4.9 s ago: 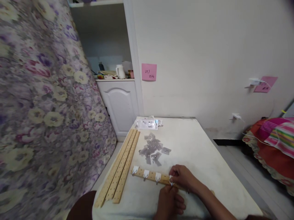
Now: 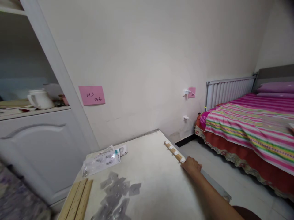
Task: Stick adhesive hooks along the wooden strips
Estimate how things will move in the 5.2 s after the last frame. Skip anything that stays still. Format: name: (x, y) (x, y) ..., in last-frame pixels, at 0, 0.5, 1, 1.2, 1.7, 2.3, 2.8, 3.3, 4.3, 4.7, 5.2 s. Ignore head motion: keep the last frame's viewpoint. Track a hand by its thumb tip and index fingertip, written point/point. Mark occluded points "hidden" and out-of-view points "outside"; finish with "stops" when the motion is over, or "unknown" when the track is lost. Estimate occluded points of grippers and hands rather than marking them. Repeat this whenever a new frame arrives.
wooden strip with white hooks: (180, 157) (182, 158) (188, 163) (189, 162) stops
white adhesive hook: hidden hidden hidden (198, 183) (202, 177) (197, 176) (201, 178) (204, 179) stops
right hand: (183, 163)/(187, 162) (184, 163)/(187, 164) (198, 166)/(198, 168) (202, 172)/(205, 176) (201, 171)/(201, 172) (200, 170)/(201, 172) (201, 174)/(200, 172) (206, 176)/(204, 176) (206, 176)/(204, 176) (206, 176)/(204, 177) (203, 180)/(204, 177)

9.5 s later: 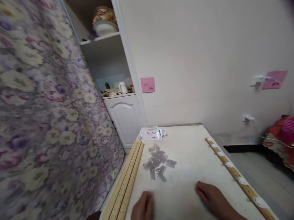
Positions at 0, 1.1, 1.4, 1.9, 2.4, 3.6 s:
perforated wooden strip: (132, 180) (132, 180) (132, 180) (133, 179) (133, 179) (187, 195)
left hand: (152, 199)/(153, 203) (127, 197)/(127, 198) (128, 199)/(128, 198) (129, 196)/(129, 195) (133, 191)/(132, 194) (156, 199)/(159, 189)
right hand: (199, 190)/(199, 196) (197, 190)/(198, 196) (197, 191)/(198, 196) (198, 191)/(198, 196) (198, 192)/(198, 196) (200, 200)/(195, 194)

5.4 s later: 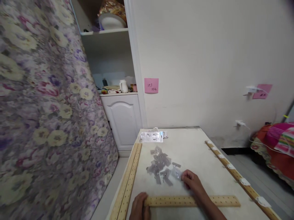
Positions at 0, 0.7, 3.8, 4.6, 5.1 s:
clear adhesive hook: (177, 174) (158, 207) (150, 202) stops
left hand: (147, 205)/(146, 196) (147, 204)/(154, 210) (152, 209)/(150, 207) stops
right hand: (182, 176)/(183, 179) (170, 211)/(166, 216) (154, 194)/(150, 194) (155, 196)/(150, 195) (154, 199)/(150, 196)

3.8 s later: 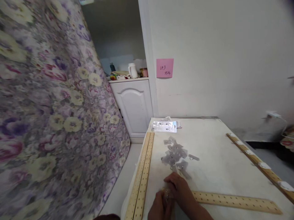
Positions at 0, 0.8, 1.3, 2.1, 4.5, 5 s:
clear adhesive hook: (182, 166) (182, 166) (182, 166) (182, 166) (185, 169) (192, 178)
right hand: (171, 184)/(166, 184) (172, 187)/(167, 186) (171, 190)/(167, 187) (170, 190)/(169, 187) (195, 178)/(194, 179) (200, 178)/(202, 182)

